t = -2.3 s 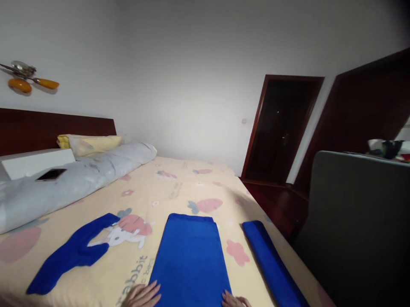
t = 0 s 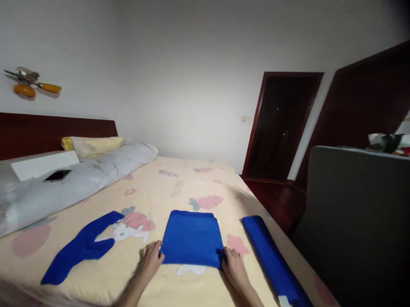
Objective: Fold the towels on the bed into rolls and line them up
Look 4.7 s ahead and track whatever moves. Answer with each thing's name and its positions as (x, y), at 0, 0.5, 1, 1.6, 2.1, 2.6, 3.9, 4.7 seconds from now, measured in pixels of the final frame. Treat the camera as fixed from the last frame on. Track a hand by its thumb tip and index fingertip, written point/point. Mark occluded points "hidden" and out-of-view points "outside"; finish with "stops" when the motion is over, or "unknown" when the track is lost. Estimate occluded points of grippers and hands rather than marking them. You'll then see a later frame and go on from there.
blue towel: (192, 239) (193, 240) (193, 239) (193, 231) (193, 231) (193, 230) (192, 240) (192, 240)
left hand: (157, 253)/(163, 247) (190, 273)/(197, 254) (161, 263)/(170, 251) (164, 238)/(167, 235) (185, 253)/(190, 238) (162, 246)/(172, 237) (175, 256)/(182, 239) (164, 238)/(165, 235)
right hand: (228, 258)/(223, 254) (195, 275)/(191, 252) (225, 268)/(219, 252) (222, 240)/(219, 240) (205, 255)/(199, 240) (220, 250)/(216, 242) (213, 258)/(207, 241) (220, 238)/(217, 230)

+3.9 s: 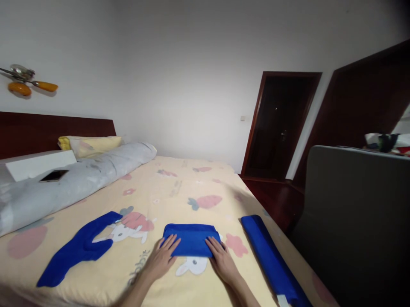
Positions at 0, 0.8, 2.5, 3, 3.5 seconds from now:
blue towel: (191, 240) (190, 240) (211, 243) (254, 204) (278, 257)
left hand: (173, 256)/(181, 239) (163, 238)/(163, 235) (201, 274)/(199, 256) (209, 292)/(209, 268) (207, 288)/(209, 274)
right hand: (212, 257)/(206, 241) (218, 237)/(216, 229) (222, 214)/(216, 207) (263, 182)/(260, 176) outside/(292, 287)

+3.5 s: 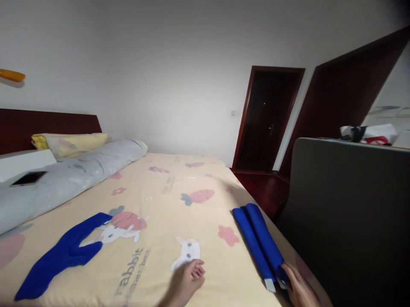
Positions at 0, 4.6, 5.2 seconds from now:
blue towel with white tag: (65, 252) (183, 267) (185, 270)
left hand: (202, 277)/(203, 264) outside/(210, 293) (184, 233)/(179, 240)
right hand: (287, 284)/(278, 266) (202, 262)/(197, 253) (192, 240)/(189, 240)

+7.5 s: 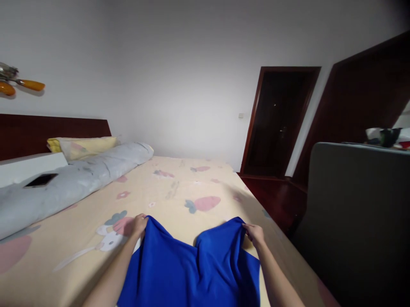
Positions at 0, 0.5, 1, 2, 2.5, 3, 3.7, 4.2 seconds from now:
blue towel with white tag: (192, 269) (192, 253) (192, 255) (193, 255) (193, 260) stops
left hand: (148, 218)/(147, 220) (140, 210)/(140, 208) (123, 250)/(122, 250) (106, 269)/(101, 283) (134, 262)/(131, 250) (167, 268)/(166, 251) (187, 247)/(190, 232) (149, 229)/(147, 221)
right hand: (242, 223)/(242, 227) (249, 220)/(250, 219) (260, 256)/(260, 257) (298, 295)/outside (255, 275)/(254, 261) (219, 274)/(220, 255) (192, 250)/(190, 235) (237, 236)/(239, 227)

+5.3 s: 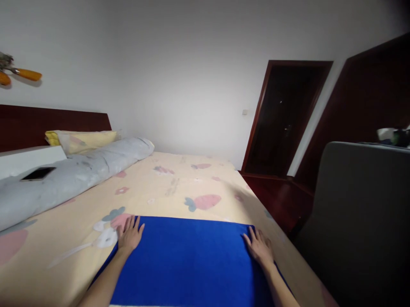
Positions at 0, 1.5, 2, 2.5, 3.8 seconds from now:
blue towel with white tag: (192, 259) (192, 259) (191, 260) (192, 249) (180, 229)
left hand: (142, 226)/(139, 217) (192, 218)/(193, 218) (197, 220)/(195, 220) (185, 192)/(184, 197) (140, 179)/(140, 183)

